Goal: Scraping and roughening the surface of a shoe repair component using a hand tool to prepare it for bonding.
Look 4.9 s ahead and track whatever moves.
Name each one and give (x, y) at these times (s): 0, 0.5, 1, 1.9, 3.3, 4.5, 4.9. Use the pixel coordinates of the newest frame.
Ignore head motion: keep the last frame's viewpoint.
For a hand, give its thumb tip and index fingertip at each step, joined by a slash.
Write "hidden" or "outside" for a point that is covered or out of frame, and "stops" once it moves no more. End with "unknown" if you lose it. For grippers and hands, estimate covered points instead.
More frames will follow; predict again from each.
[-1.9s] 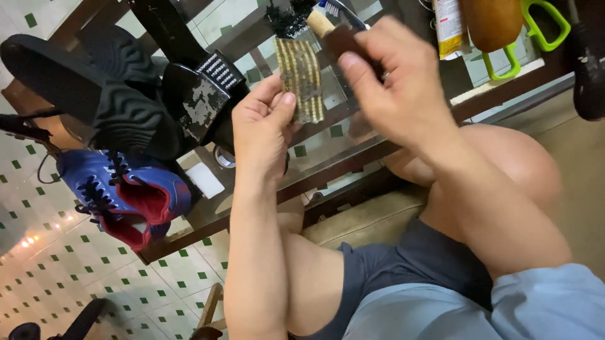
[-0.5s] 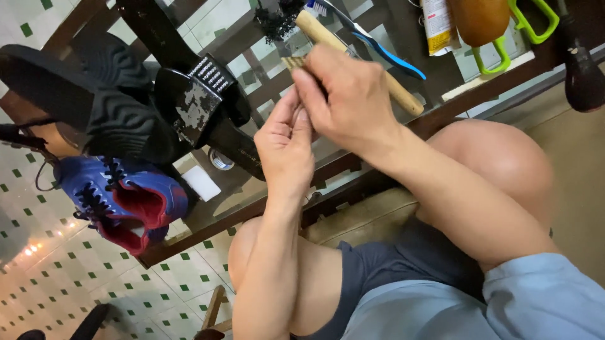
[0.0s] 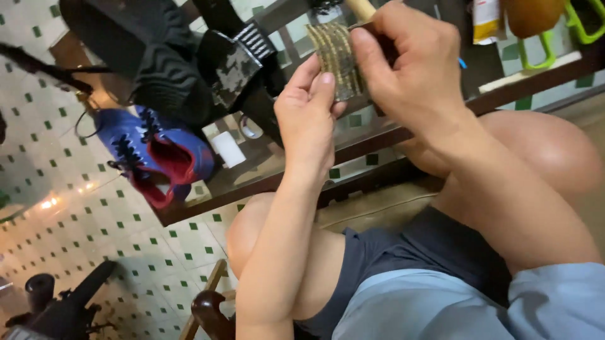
gold-striped shoe strap piece: (336, 60) (338, 57) (334, 41) (349, 29) (344, 63) stops
folded brown sandpaper: (376, 42) (378, 50) (364, 79) (374, 62) (380, 63) (372, 74) (372, 72)
left hand: (327, 76)/(324, 54) (330, 72)/(329, 49) (330, 72)/(324, 47) (344, 85)/(346, 56) (339, 90)/(345, 64) stops
right hand: (360, 37)/(368, 38) (359, 34)/(368, 39) (358, 54)/(361, 53) (359, 41)/(371, 44) (364, 39)/(376, 42) (359, 23)/(368, 27) (359, 24)/(368, 30)

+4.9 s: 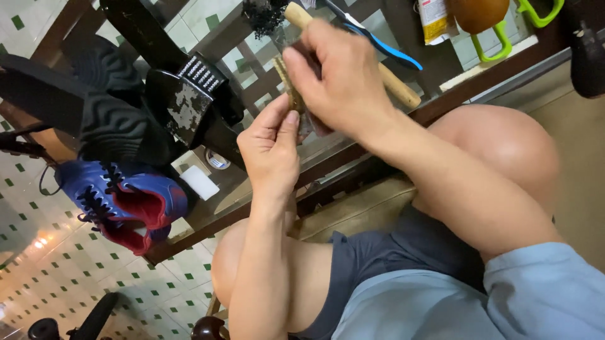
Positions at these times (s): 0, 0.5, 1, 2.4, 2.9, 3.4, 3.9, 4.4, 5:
gold-striped shoe strap piece: (290, 89) (293, 91) (289, 69) hidden (291, 90) (289, 70) (294, 90) (294, 62) (287, 91)
folded brown sandpaper: (316, 102) (314, 105) (309, 94) (306, 103) (310, 106) (308, 112) (322, 114) (311, 110) (321, 114)
right hand: (293, 59)/(303, 63) (296, 47)/(308, 57) (296, 83)/(307, 84) (290, 60)/(300, 61) (296, 57)/(309, 66) (292, 78)/(308, 87) (303, 71)/(317, 82) (293, 77)/(304, 82) (301, 80)/(309, 97)

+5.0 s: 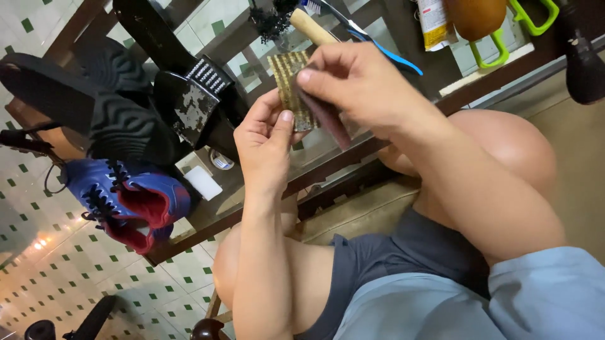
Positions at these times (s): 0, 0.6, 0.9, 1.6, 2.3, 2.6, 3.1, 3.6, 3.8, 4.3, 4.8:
gold-striped shoe strap piece: (291, 90) (291, 82) (298, 75) (295, 76) (297, 76) (294, 74) (293, 79) (297, 78) stops
folded brown sandpaper: (324, 111) (322, 109) (327, 97) (324, 98) (325, 99) (325, 108) (321, 104) (328, 102) (326, 98) (327, 101) (325, 106)
left hand: (288, 117)/(288, 88) (270, 85)/(279, 90) (228, 70)/(261, 92) (260, 76)/(268, 69) (278, 79)/(285, 80) (290, 83)/(291, 87) (294, 85)/(294, 92) (259, 75)/(282, 107) (266, 79)/(287, 94) (293, 87)/(298, 85) (285, 85)/(295, 89)
right hand: (305, 77)/(313, 94) (307, 81)/(310, 88) (316, 68)/(322, 79) (310, 69)/(319, 81) (315, 65)/(322, 77) (311, 77)/(320, 86) (310, 74)/(317, 84) (315, 72)/(317, 80) (319, 67)/(317, 74) (317, 68)/(317, 76) (312, 74)/(314, 83)

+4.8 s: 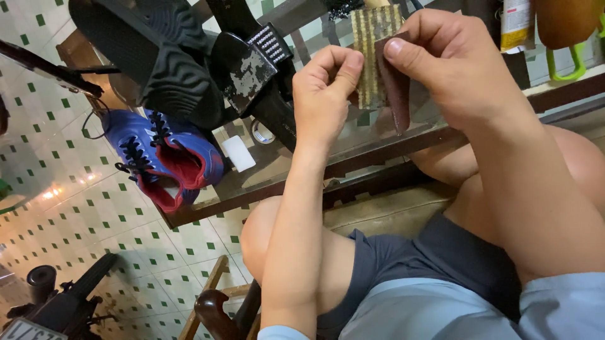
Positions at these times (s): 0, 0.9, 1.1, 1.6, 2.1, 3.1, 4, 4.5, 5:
gold-striped shoe strap piece: (373, 55) (362, 66) (356, 59) (356, 51) (353, 56) (350, 76) (353, 82) (352, 59) (354, 68)
folded brown sandpaper: (395, 85) (395, 87) (404, 79) (380, 77) (393, 66) (389, 75) (392, 73) (384, 80) (383, 87)
left hand: (355, 58)/(361, 65) (345, 58)/(359, 53) (331, 58)/(343, 56) (341, 66)/(356, 69) (337, 68)/(352, 71) (334, 77)/(339, 58) (335, 74)/(335, 60) (361, 91)/(360, 77) (350, 98)/(349, 75)
right hand: (391, 48)/(391, 59) (391, 52)/(392, 63) (401, 40)/(399, 43) (367, 65)/(380, 66) (381, 45)/(392, 51) (374, 70)/(389, 73) (375, 72)/(380, 68) (388, 48)/(387, 61) (369, 78)/(381, 79)

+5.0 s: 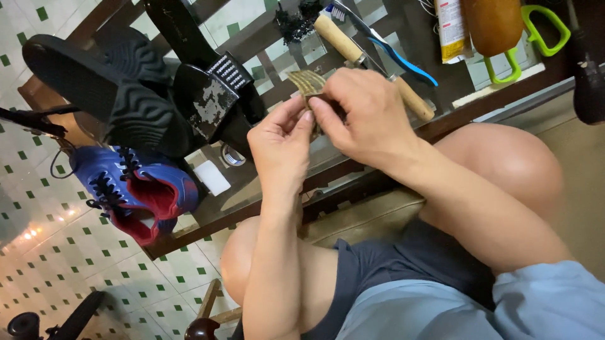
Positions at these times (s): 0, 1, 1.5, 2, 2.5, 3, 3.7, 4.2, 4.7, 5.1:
gold-striped shoe strap piece: (308, 89) (323, 110) (324, 105) (320, 101) (312, 102) (321, 108) (311, 102) (327, 117) (321, 109) (305, 104)
folded brown sandpaper: (334, 108) (336, 91) (343, 107) (347, 104) (333, 94) (335, 90) (330, 89) (336, 78) (335, 86) (332, 100)
left hand: (309, 117)/(305, 96) (318, 124)/(323, 104) (318, 127)/(321, 106) (318, 119)/(317, 96) (314, 122)/(313, 92) (318, 124)/(321, 95) (314, 119)/(316, 90) (319, 123)/(318, 93) (313, 120)/(317, 96) (296, 120)/(293, 92)
right hand: (319, 100)/(330, 101) (324, 81)/(334, 85) (333, 56)/(341, 68) (336, 70)/(335, 75) (317, 83)/(329, 84) (319, 63)/(331, 63) (318, 78)/(329, 78) (318, 60)/(329, 61) (327, 50)/(332, 54) (338, 75)/(334, 83)

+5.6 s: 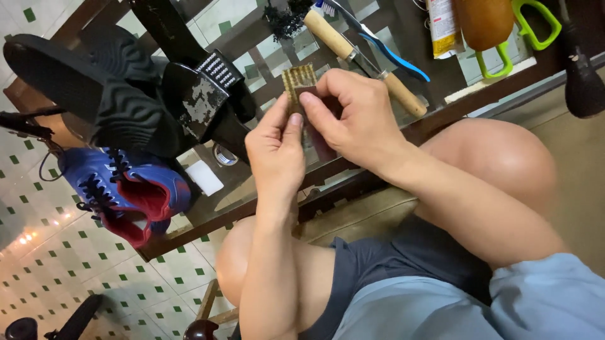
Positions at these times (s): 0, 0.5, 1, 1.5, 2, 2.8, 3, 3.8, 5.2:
gold-striped shoe strap piece: (299, 90) (301, 98) (307, 107) (306, 103) (301, 101) (305, 104) (316, 115) (315, 115) (308, 117)
folded brown sandpaper: (319, 127) (325, 99) (323, 99) (332, 110) (330, 114) (327, 109) (327, 84) (328, 88) (319, 91)
left hand: (296, 121)/(293, 90) (302, 120)/(301, 94) (302, 119)/(303, 92) (299, 116)/(295, 84) (298, 117)/(292, 84) (303, 117)/(300, 85) (306, 121)/(307, 86) (307, 123)/(307, 88) (283, 117)/(294, 106)
right hand: (310, 97)/(320, 106) (312, 80)/(324, 85) (312, 61)/(321, 70) (316, 63)/(328, 74) (312, 76)/(322, 83) (314, 69)/(326, 79) (311, 66)/(321, 72) (312, 65)/(324, 74) (312, 99)/(317, 92)

